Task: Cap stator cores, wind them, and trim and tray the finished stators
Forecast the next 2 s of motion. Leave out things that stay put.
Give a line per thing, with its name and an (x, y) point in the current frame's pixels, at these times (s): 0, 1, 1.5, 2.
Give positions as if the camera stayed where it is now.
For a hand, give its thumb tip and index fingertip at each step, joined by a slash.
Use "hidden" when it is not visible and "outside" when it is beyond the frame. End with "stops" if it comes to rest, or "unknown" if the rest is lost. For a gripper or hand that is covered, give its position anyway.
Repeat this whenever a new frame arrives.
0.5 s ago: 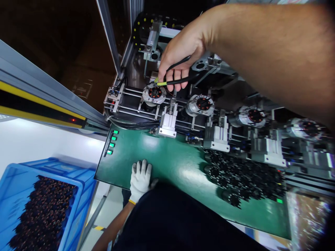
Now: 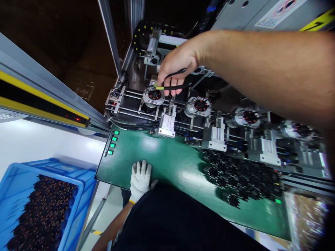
wire cutters with black and yellow handles: (166, 87) (235, 99) (234, 89) hidden
right hand: (156, 87)/(160, 94) (224, 94)/(225, 103) (225, 89)/(224, 97) unknown

